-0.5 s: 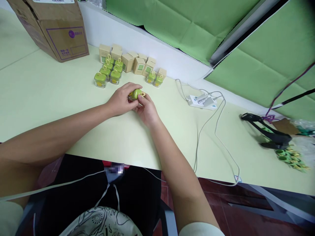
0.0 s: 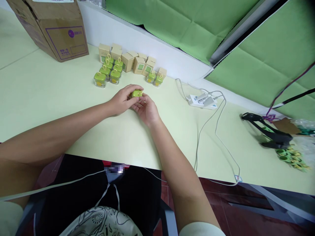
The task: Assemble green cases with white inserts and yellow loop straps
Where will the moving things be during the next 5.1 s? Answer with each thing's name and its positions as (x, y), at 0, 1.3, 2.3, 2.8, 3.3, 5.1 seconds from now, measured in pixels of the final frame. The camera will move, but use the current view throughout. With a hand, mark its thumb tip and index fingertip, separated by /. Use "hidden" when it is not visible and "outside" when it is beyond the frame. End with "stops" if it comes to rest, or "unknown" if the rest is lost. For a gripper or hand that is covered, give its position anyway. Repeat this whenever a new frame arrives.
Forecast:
green case lid with yellow loop: (136, 94) (141, 101) (138, 102) (142, 99) (147, 85) (144, 71)
clear plastic case base: (133, 97) (140, 106) (137, 107) (141, 105) (147, 92) hidden
green case lid: (100, 77) (100, 77) (100, 77) (100, 77) (100, 77) (130, 77)
clear plastic case base: (100, 83) (100, 83) (100, 83) (100, 83) (100, 83) (125, 83)
left hand: (137, 98)/(143, 90) (139, 103)/(145, 98) (136, 98)/(134, 101) (136, 98)/(133, 102) (139, 102)/(136, 105) (136, 103)/(136, 105)
right hand: (138, 94)/(139, 94) (145, 100)/(139, 103) (137, 99)/(142, 102) (145, 97)/(145, 100) (150, 86)/(148, 87) (132, 69)/(134, 78)

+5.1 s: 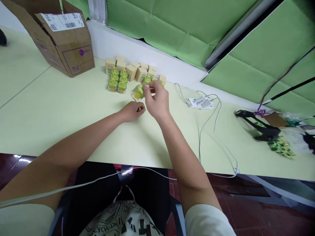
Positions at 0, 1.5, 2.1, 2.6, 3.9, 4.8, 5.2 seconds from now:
green case lid: (140, 90) (149, 100) (151, 101) (151, 103) (152, 102) (151, 102) (153, 101)
left hand: (143, 110)/(143, 112) (148, 105)/(147, 94) (146, 107)/(154, 98) (148, 106)/(154, 102) (147, 107)/(153, 101) (144, 106)/(151, 101) (147, 107)/(152, 99)
right hand: (143, 84)/(142, 90) (151, 99)/(152, 100) (146, 99)/(146, 98) (147, 99)/(145, 100) (146, 99)/(147, 99) (146, 100)/(144, 100) (150, 96)/(148, 99)

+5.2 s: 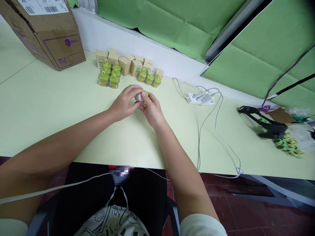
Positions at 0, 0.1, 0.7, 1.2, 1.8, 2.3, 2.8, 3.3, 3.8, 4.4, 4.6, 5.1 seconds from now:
green case lid: (146, 95) (145, 98) (144, 97) (142, 95) (138, 94) (138, 96) (137, 97) (137, 98) (138, 99) (142, 103) (144, 104) (144, 106)
white rounded insert: (139, 97) (140, 97) (132, 95) (132, 100) (128, 96) (128, 97) (128, 96) (127, 96) (128, 97) stops
yellow loop strap: hidden hidden hidden hidden (144, 96) (143, 97) hidden hidden hidden (138, 100) (138, 98) (139, 97)
left hand: (140, 102)/(145, 93) (141, 102)/(144, 93) (137, 99)/(138, 93) (138, 101)/(140, 101) (138, 96)/(136, 96) (141, 97)/(137, 98) (142, 98)/(136, 99) (139, 98)/(134, 99) (135, 100)/(133, 101) (135, 101)/(133, 98) (136, 99)/(134, 97) (140, 99)/(138, 97)
right hand: (142, 89)/(141, 93) (143, 88)/(141, 94) (149, 84)/(143, 95) (139, 90)/(139, 96) (143, 89)/(141, 93) (142, 93)/(141, 94) (141, 95)/(139, 96) (140, 94)/(139, 95) (136, 98)/(137, 94) (142, 97)/(140, 97) (144, 93)/(144, 98) (139, 95)/(141, 101)

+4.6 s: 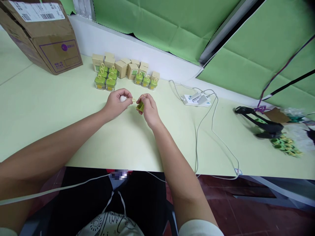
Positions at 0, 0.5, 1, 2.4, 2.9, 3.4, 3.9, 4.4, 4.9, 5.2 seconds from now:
green case lid: (140, 106) (140, 108) (143, 105) (152, 102) (150, 104) (147, 105) (145, 105) (144, 105) stops
white rounded insert: (123, 98) (125, 100) (127, 102) hidden (133, 116) stops
yellow loop strap: (134, 100) (134, 99) (135, 101) (147, 95) (144, 96) (140, 97) (138, 98) (136, 98) (136, 98) (146, 94)
left hand: (132, 101)/(130, 99) (136, 102)/(134, 99) (133, 102)/(135, 101) (136, 118)/(141, 113) (138, 107)/(122, 109) (133, 102)/(129, 97) (135, 101)/(118, 105) (134, 102)/(134, 96) (135, 102)/(136, 100) (138, 108)/(137, 99)
right hand: (140, 95)/(140, 101) (134, 98)/(137, 103) (136, 99)/(137, 105) (149, 93)/(150, 98) (146, 94)/(147, 100) (142, 96)/(142, 100) (139, 96)/(141, 101) (138, 96)/(140, 102) (135, 94)/(138, 101) (143, 88)/(143, 98)

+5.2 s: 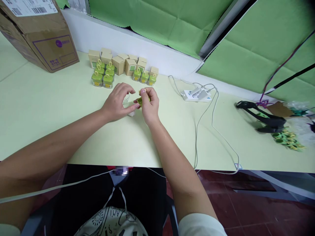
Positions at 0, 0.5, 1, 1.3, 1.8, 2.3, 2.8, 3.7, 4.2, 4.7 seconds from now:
green case lid: (140, 101) (136, 100) (134, 95) (132, 92) (131, 92) (132, 95) (132, 98) stops
yellow loop strap: (144, 90) (137, 90) (143, 92) hidden hidden hidden hidden hidden hidden hidden
left hand: (136, 104)/(135, 95) (136, 106)/(137, 98) (133, 103)/(133, 91) (130, 101)/(132, 88) (130, 100)/(132, 87) (130, 102)/(135, 91) (131, 105)/(136, 95) stops
right hand: (141, 84)/(141, 94) (140, 86)/(138, 92) (147, 84)/(147, 94) (143, 87)/(143, 93) (139, 90)/(135, 92) (136, 96)/(132, 94) (136, 101)/(131, 102) (136, 102)/(132, 104) (136, 100)/(129, 102) (137, 100)/(130, 100)

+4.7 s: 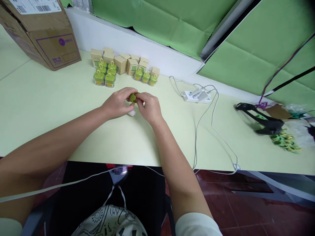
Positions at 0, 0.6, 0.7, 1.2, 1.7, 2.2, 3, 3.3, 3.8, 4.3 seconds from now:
right hand: (138, 99)/(131, 100) (138, 99)/(131, 99) (138, 99)/(131, 99) (138, 99)/(131, 100) (137, 99)/(131, 99) (137, 99)/(131, 100) (137, 100)/(131, 99) (138, 99)/(131, 100) (138, 99)/(132, 99) (133, 95)/(135, 93)

